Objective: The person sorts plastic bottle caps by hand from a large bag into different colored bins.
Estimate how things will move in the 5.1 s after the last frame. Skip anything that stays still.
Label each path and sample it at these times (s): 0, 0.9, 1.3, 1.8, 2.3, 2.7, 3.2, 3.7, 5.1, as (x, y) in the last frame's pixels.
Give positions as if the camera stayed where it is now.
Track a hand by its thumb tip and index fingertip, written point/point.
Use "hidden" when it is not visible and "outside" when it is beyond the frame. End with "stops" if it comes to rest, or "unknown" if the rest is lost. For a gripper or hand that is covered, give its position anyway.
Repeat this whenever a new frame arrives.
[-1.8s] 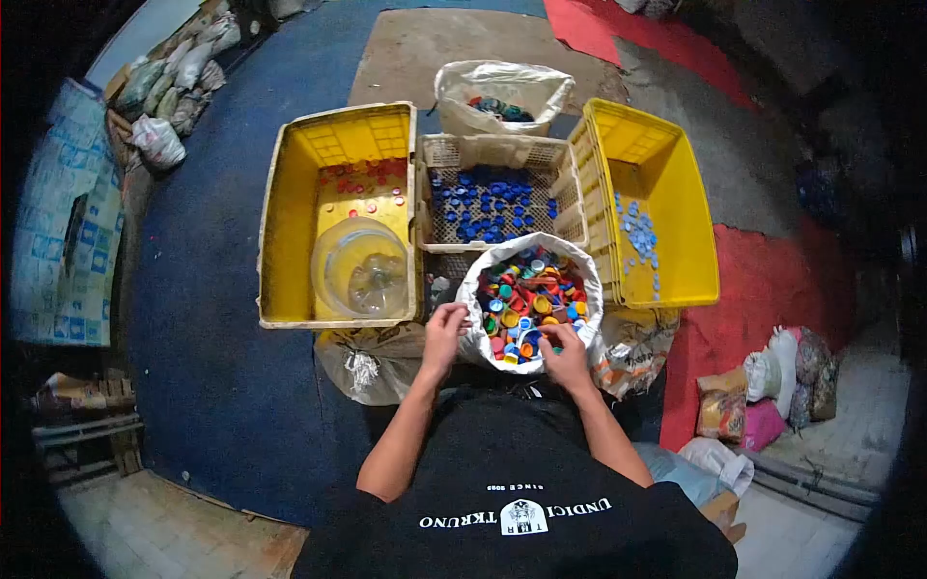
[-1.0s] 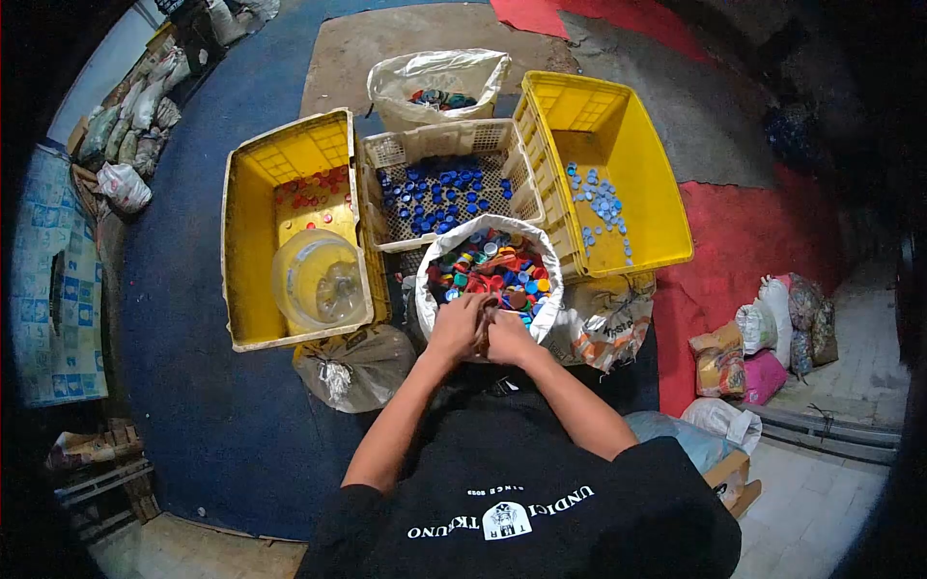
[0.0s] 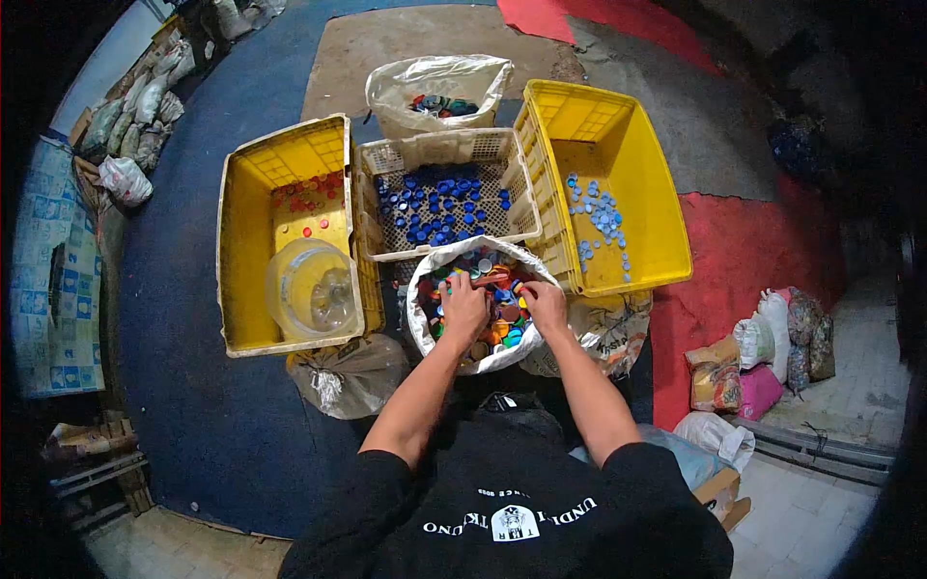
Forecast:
bunch of red bottle caps: hidden (522, 309) (471, 317) (409, 333) (289, 205) hidden hidden hidden hidden
left hand: (487, 297)/(480, 293) (490, 296)/(484, 291) (447, 321)/(451, 306) (394, 319)/(407, 314) (316, 242)/(334, 238) (448, 323)/(448, 318) (434, 327)/(434, 323) (502, 311)/(497, 296) (461, 327)/(449, 330)
right hand: (524, 290)/(527, 285) (522, 310)/(524, 299) (474, 314)/(473, 305) (415, 342)/(410, 321) (437, 303)/(438, 291) (513, 300)/(517, 290) (499, 282)/(503, 262) (508, 287)/(513, 277) (499, 318)/(499, 307)

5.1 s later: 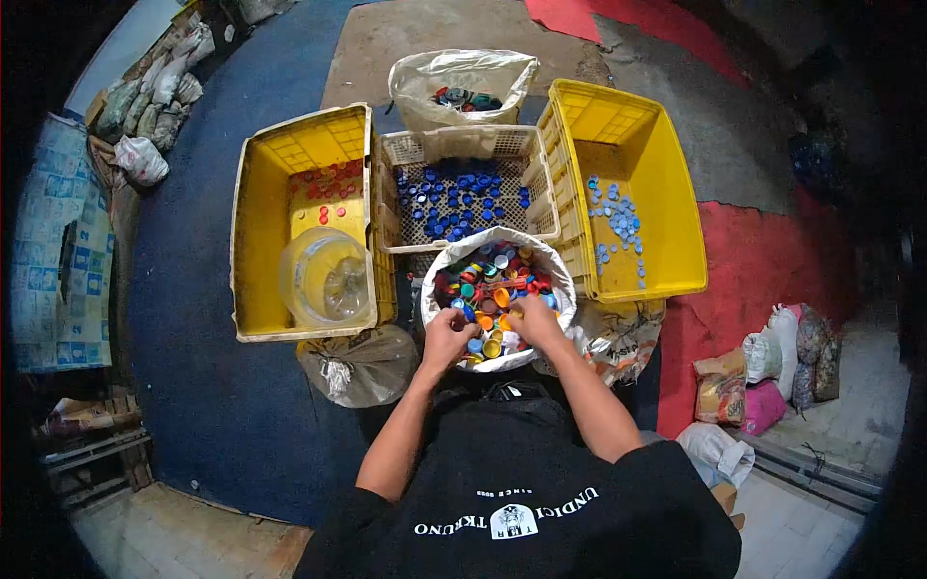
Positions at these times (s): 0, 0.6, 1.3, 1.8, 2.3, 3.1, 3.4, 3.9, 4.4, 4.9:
bunch of dark blue bottle caps: (468, 314) (465, 327) (510, 314) (469, 217) hidden hidden hidden hidden hidden hidden
bunch of light blue bottle caps: hidden hidden hidden hidden hidden hidden hidden (502, 267) (511, 307) (533, 336)
left hand: (475, 326)/(462, 328) (476, 331)/(458, 335) (469, 315)/(471, 315) (446, 223)/(454, 230) (472, 335)/(470, 326) (459, 329)/(462, 314) (452, 277)/(454, 249) (471, 302)/(467, 287) (475, 302)/(487, 303) (514, 315)/(534, 327)
right hand: (512, 319)/(514, 307) (519, 296)/(522, 280) (510, 320)/(517, 314) (483, 218)/(498, 210) (489, 314)/(499, 293) (491, 271)/(489, 254) (482, 255)/(487, 237) (499, 271)/(503, 258) (519, 299)/(515, 293) (549, 328)/(538, 325)

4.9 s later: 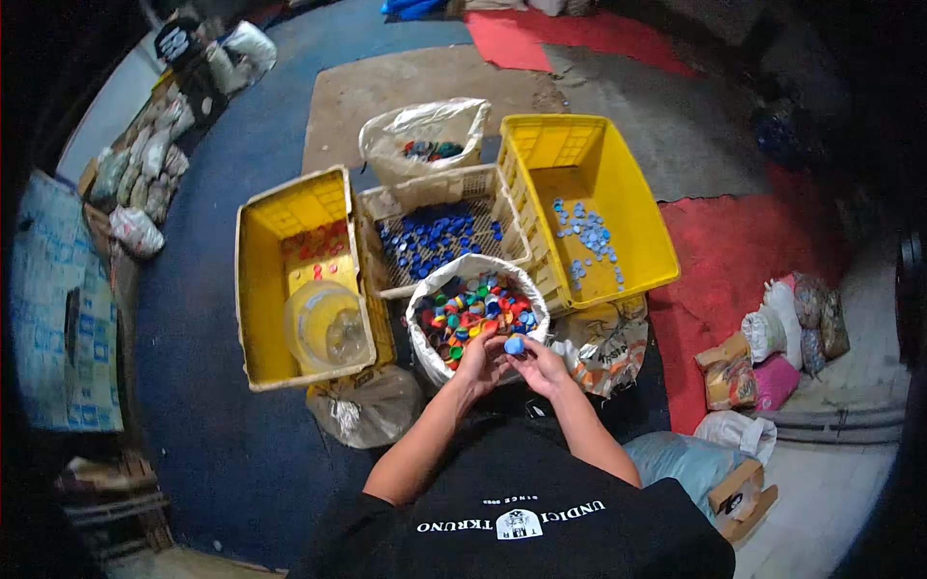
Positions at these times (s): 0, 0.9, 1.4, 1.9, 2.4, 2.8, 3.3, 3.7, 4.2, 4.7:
bunch of light blue bottle caps: hidden hidden hidden hidden (449, 309) (457, 322) (470, 340) (468, 339) (427, 367) (387, 392)
left hand: (491, 327)/(512, 336) (455, 342)/(449, 340) (445, 346)/(442, 342) (444, 312)/(434, 304) (452, 314)/(438, 306) (483, 327)/(489, 332) (492, 341)/(489, 340) (464, 322)/(479, 328) (417, 346)/(431, 348) (374, 375)/(385, 375)
right hand: (526, 336)/(517, 336) (470, 315)/(470, 307) (464, 317)/(463, 303) (485, 333)/(503, 325) (504, 336)/(514, 318) (499, 339)/(507, 320) (497, 352)/(501, 331) (498, 344)/(504, 323) (447, 324)/(449, 317) (434, 305)/(430, 302)

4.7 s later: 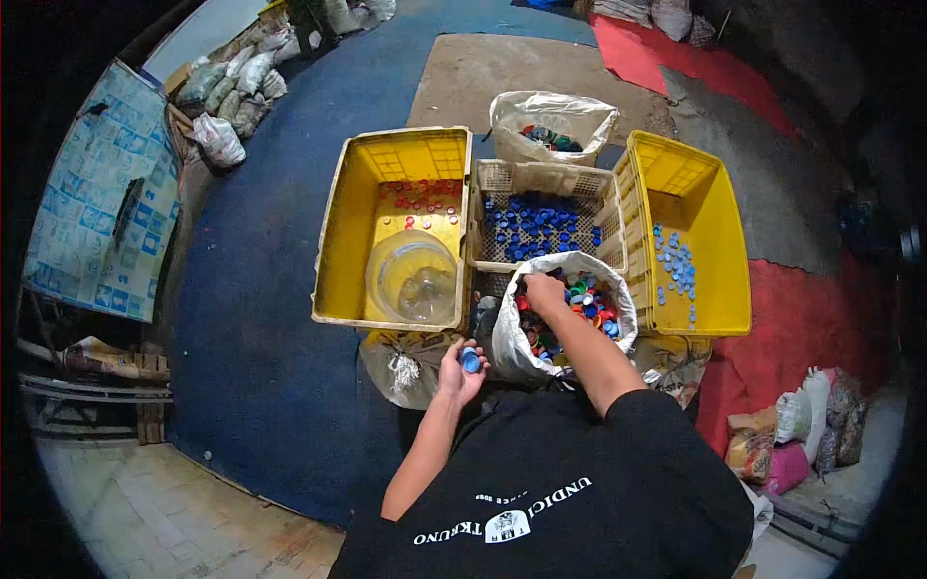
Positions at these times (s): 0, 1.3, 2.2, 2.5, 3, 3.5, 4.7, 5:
bunch of light blue bottle caps: (469, 360) (695, 303) hidden hidden hidden hidden hidden hidden
bunch of dark blue bottle caps: hidden hidden (596, 307) (601, 327) (606, 351) (611, 354) hidden hidden
left hand: (461, 340)/(473, 342) (659, 319)/(658, 324) (521, 345)/(524, 348) (546, 321)/(541, 317) (540, 307)/(531, 296) (548, 311)/(541, 297) (550, 338)/(544, 320) (539, 310)/(535, 297)
right hand: (533, 289)/(528, 285) (691, 319)/(688, 311) (593, 309)/(595, 302) (598, 324)/(602, 319) (607, 351)/(611, 344) (616, 354)/(619, 351) (548, 301)/(551, 298) (544, 300)/(550, 296)

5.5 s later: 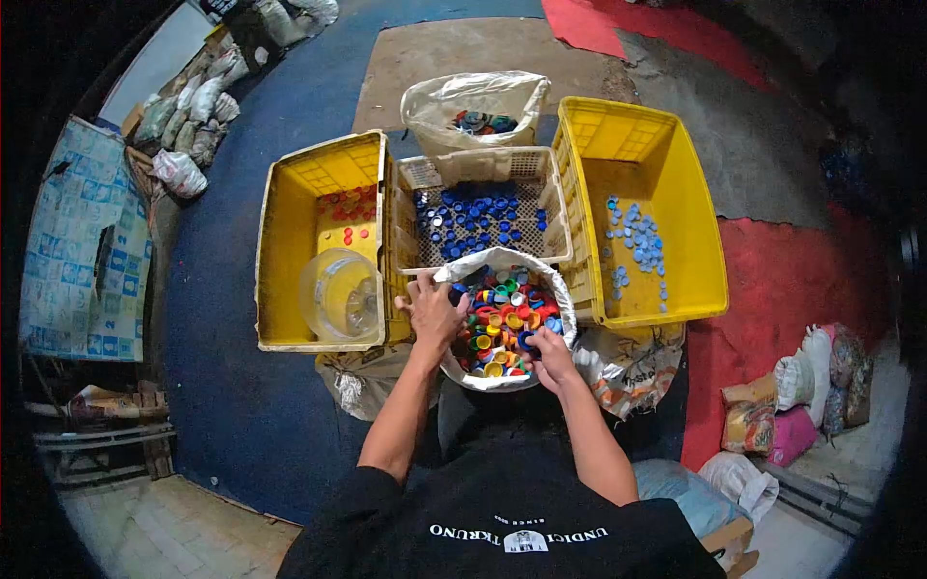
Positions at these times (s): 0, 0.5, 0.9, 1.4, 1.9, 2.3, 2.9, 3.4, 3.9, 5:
bunch of dark blue bottle caps: (527, 342) (509, 358) (483, 230) hidden hidden hidden hidden hidden hidden hidden
bunch of yellow bottle caps: hidden hidden hidden hidden hidden hidden (483, 348) (481, 368) (475, 374) (456, 371)
left hand: (465, 299)/(450, 285) (504, 368)/(496, 348) (454, 246)/(429, 233) (476, 381)/(471, 377) (472, 393)/(468, 386) (488, 366)/(485, 349) (484, 354)/(479, 340) (480, 349)/(485, 352) (473, 354)/(480, 347) (443, 356)/(462, 346)
right hand: (529, 337)/(536, 339) (514, 341)/(503, 340) (523, 231)/(511, 240) (501, 330)/(502, 321) (500, 336)/(496, 319) (525, 320)/(526, 313) (540, 304)/(534, 315) (526, 317)/(531, 302) (530, 310)/(532, 305) (506, 365)/(507, 354)

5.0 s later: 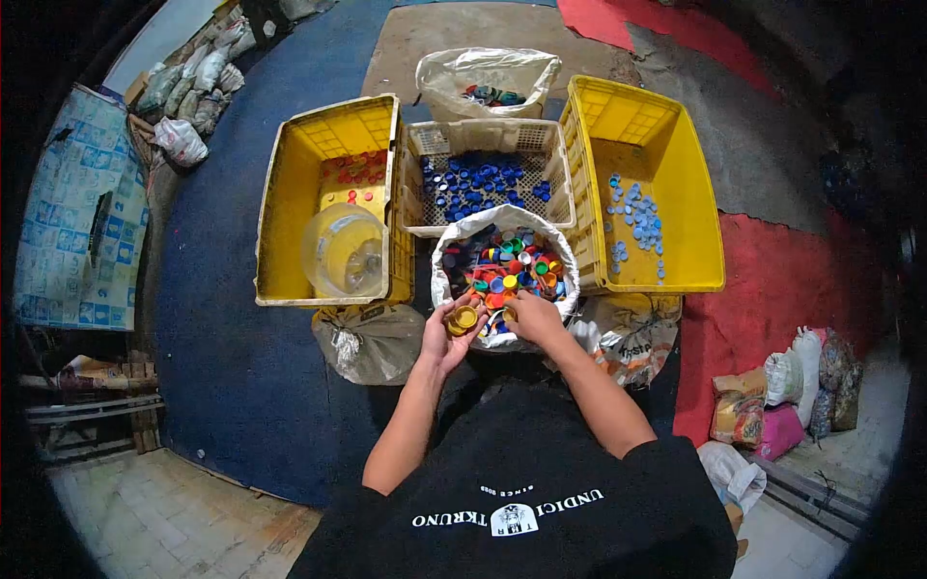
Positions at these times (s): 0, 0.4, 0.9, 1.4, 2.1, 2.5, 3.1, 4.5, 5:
bunch of yellow bottle caps: (462, 320) (473, 323) (452, 330) (340, 160) hidden hidden hidden hidden hidden
bunch of red bottle caps: hidden hidden hidden hidden hidden hidden hidden (509, 308) (439, 267)
left hand: (450, 303)/(469, 295) (458, 302)/(481, 298) (438, 314)/(461, 305) (298, 180)/(324, 170) (488, 360)/(489, 324) (486, 360)/(481, 337) (491, 288)/(482, 270) (513, 320)/(505, 289) (417, 255)/(432, 249)
right hand: (510, 319)/(512, 308) (503, 311)/(511, 295) (462, 337)/(462, 313) (359, 171)/(369, 143) (501, 301)/(502, 287) (508, 301)/(510, 288) (548, 284)/(540, 292) (522, 284)/(504, 289) (441, 243)/(432, 250)

